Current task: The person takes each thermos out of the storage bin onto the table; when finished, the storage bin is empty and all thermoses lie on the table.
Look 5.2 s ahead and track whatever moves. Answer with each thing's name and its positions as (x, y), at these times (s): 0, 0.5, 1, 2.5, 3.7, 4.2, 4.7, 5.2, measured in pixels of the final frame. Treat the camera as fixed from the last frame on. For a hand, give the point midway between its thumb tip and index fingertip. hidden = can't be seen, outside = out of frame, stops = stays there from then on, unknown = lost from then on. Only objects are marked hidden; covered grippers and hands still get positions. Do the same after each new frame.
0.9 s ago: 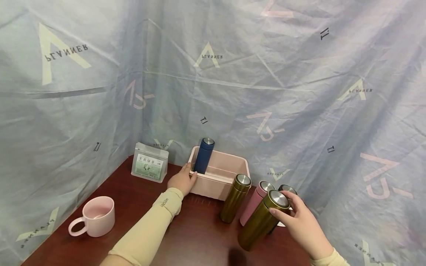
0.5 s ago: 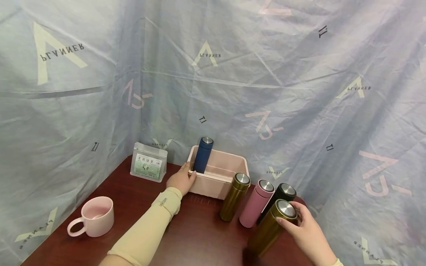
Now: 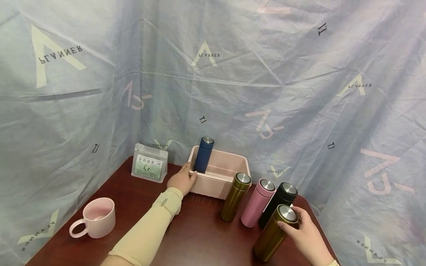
blue thermos: (204, 155) (204, 155) (204, 155) (205, 155) (207, 147) (213, 142) (214, 145) (215, 163)
left hand: (195, 167) (195, 167) (195, 167) (209, 139) (214, 130) (221, 123) (223, 125) (224, 140)
right hand: (288, 214) (289, 214) (290, 184) (245, 171) (255, 177) (259, 178) (260, 179) (262, 181)

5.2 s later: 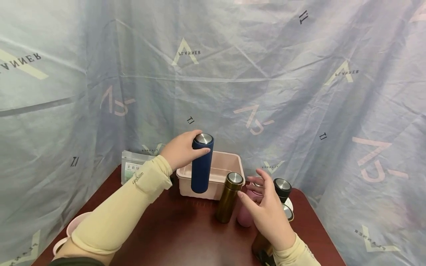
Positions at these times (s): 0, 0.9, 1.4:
blue thermos: (202, 164) (202, 189) (201, 195)
left hand: (209, 140) (211, 169) (209, 175)
right hand: (250, 180) (245, 185) (243, 186)

